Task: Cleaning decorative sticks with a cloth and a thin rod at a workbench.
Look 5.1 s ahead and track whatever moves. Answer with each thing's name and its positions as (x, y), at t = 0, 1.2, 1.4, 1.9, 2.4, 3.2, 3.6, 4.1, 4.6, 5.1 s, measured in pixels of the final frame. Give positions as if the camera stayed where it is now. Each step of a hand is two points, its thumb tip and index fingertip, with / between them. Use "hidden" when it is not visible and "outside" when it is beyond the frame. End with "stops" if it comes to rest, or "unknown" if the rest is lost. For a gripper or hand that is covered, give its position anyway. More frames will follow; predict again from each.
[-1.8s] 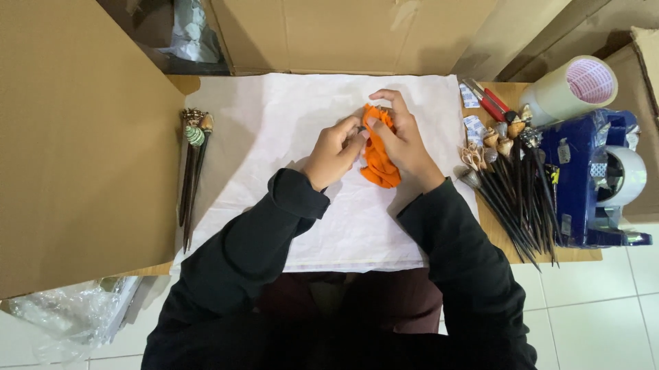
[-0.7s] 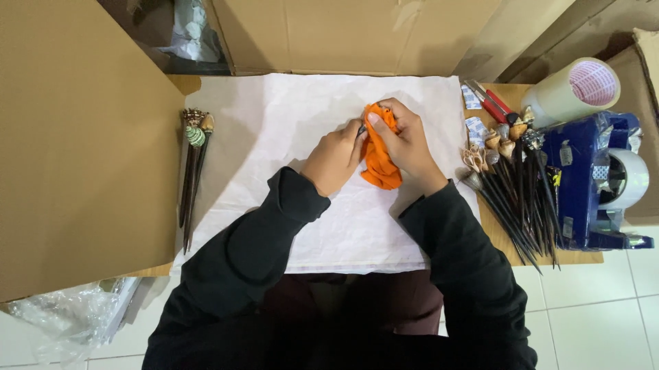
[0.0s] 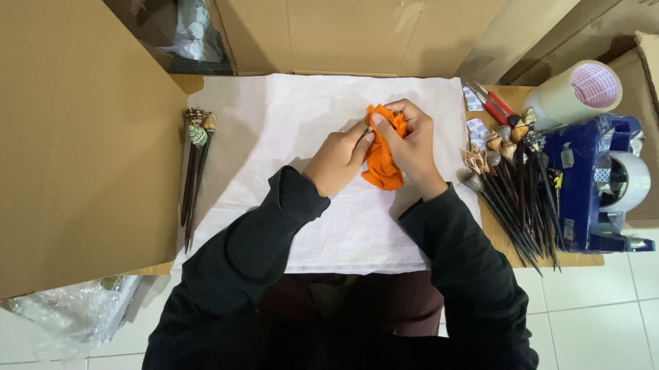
left hand: (374, 129)/(373, 133) (369, 129)/(368, 148) (371, 133)/(366, 150) (370, 134)/(370, 150) (368, 131)/(378, 143) (373, 134)/(378, 147) (368, 138)/(366, 128) (366, 138)/(363, 130) (360, 132)/(362, 121) (359, 133)/(357, 116)
right hand: (377, 115)/(379, 113) (381, 112)/(378, 113) (381, 120)/(380, 110) (377, 128)/(372, 113) (373, 116)/(369, 109) (390, 112)/(374, 113) (390, 114)/(378, 118) (387, 118)/(372, 114) (386, 120)/(379, 118) (376, 118)/(367, 126)

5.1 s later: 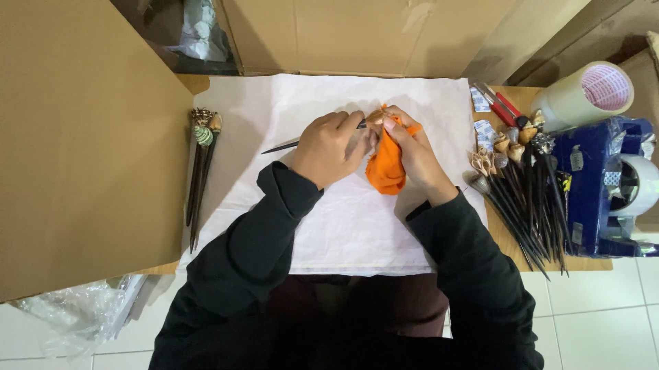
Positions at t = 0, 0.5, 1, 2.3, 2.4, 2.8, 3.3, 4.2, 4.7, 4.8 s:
orange cloth: (388, 159) (407, 157) (391, 153) (385, 158) (392, 154) (405, 155) (393, 156) (381, 170) stops
dark stick with a tan seashell top: (366, 122) (388, 137) (380, 132) (379, 132) (382, 131) (385, 141) (376, 141) (373, 148) (375, 140) (376, 140)
left hand: (365, 134)/(363, 118) (386, 146)/(386, 131) (376, 138)/(381, 126) (376, 138)/(376, 131) (375, 140)/(377, 129) (378, 147)/(382, 135) (367, 147)/(373, 133) (362, 149)/(373, 134) (362, 139)/(375, 127) (362, 141)/(376, 129)
right hand: (383, 119)/(373, 128) (450, 120)/(433, 118) (399, 120)/(383, 121) (394, 107)/(386, 115) (419, 99)/(403, 110) (425, 134)/(426, 117) (402, 139)/(412, 133) (388, 159)/(398, 157) (390, 152)/(396, 152) (391, 152)/(398, 150)

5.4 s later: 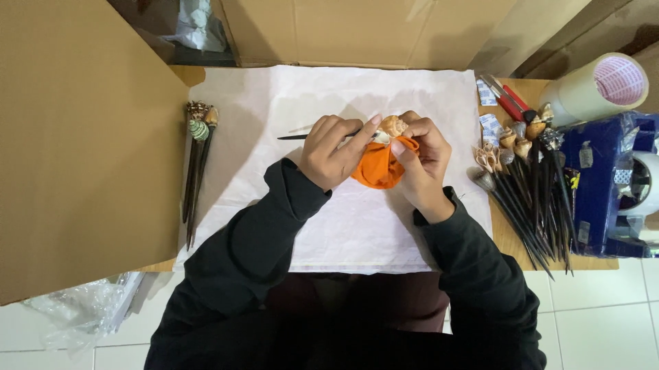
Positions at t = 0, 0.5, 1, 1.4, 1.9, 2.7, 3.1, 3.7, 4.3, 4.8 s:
orange cloth: (381, 164) (383, 162) (392, 151) (389, 148) (390, 148) (399, 153) (385, 161) (385, 166) (383, 167) (391, 160)
dark stick with a tan seashell top: (379, 132) (376, 126) (375, 123) (384, 122) (385, 124) (384, 130) (383, 125) (383, 126) (383, 126) (365, 114)
left hand: (369, 132)/(382, 118) (365, 130)/(376, 110) (364, 129)/(374, 108) (372, 130)/(381, 112) (373, 132)/(382, 115) (376, 136)/(385, 119) (369, 136)/(380, 122) (371, 134)/(381, 122) (367, 133)/(381, 121) (352, 126)/(363, 110)
right hand: (393, 143)/(402, 147) (403, 133)/(407, 142) (417, 126)/(420, 128) (401, 129)/(396, 130) (399, 126)/(399, 125) (427, 127)/(418, 119) (388, 140)/(375, 116) (392, 137)/(375, 115) (394, 139)/(370, 113) (413, 109)/(406, 111)

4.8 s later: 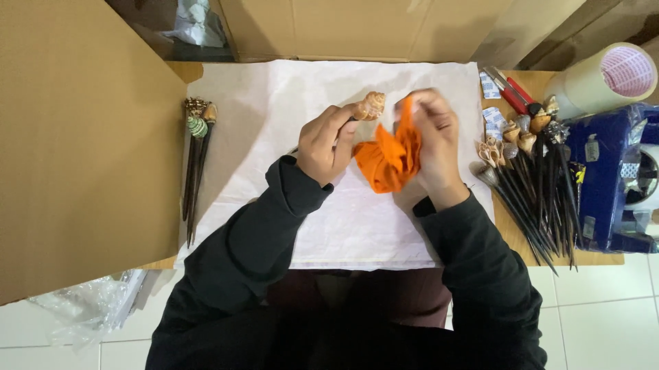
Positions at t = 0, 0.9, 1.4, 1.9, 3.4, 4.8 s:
dark stick with a tan seashell top: (364, 110) (380, 123) (380, 125) (379, 125) (379, 119) (379, 118)
left hand: (350, 122)/(361, 106) (369, 132)/(377, 120) (371, 133)/(376, 120) (375, 130)/(376, 118) (370, 127)/(376, 109) (374, 126)/(378, 115)
right hand: (412, 104)/(406, 107) (398, 122)/(410, 111) (397, 123)/(394, 108) (398, 119)/(388, 105) (403, 115)/(395, 104) (399, 116)/(393, 102)

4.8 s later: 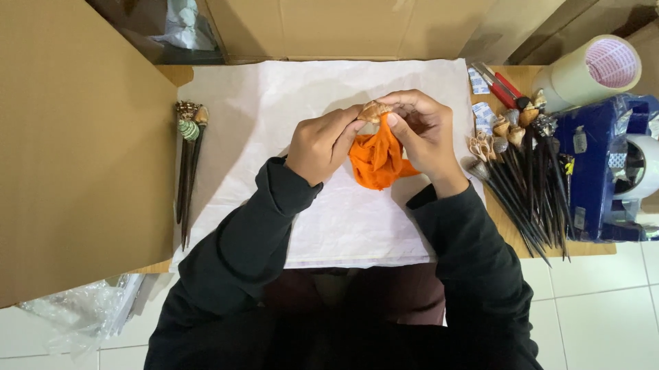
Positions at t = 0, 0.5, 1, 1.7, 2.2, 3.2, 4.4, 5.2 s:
left hand: (362, 122)/(367, 111) (361, 118)/(368, 111) (364, 125)/(365, 105) (363, 123)/(364, 106) (356, 122)/(361, 108) (347, 115)/(362, 119) (358, 120)/(356, 103) (363, 122)/(361, 107)
right hand: (387, 112)/(381, 98) (384, 111)/(378, 97) (392, 106)/(381, 104) (392, 106)/(386, 99) (387, 108)/(389, 98) (388, 101)/(384, 102) (394, 105)/(387, 103) (399, 101)/(391, 107)

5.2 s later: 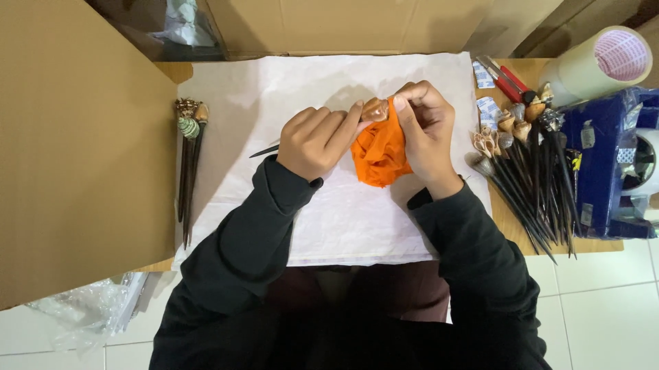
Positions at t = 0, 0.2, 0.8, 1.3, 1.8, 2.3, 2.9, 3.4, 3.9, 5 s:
orange cloth: (380, 149) (380, 148) (379, 149) (380, 151) (384, 151) (386, 151) (395, 145) (387, 149) (384, 149) (388, 146)
left hand: (364, 119)/(363, 104) (354, 116)/(363, 111) (350, 116)/(363, 112) (365, 120)/(361, 104) (371, 125)/(366, 112) (374, 115)/(378, 140) (373, 115)/(344, 143) (372, 111)/(357, 150) (376, 121)/(363, 111) (372, 122)/(363, 115)
right hand: (401, 97)/(394, 103) (395, 97)/(389, 105) (392, 95)/(386, 104) (395, 103)/(387, 105) (400, 107)/(393, 107) (400, 109)/(392, 103) (429, 79)/(432, 80) (395, 95)/(390, 97) (394, 95)/(389, 102) (402, 82)/(391, 88)

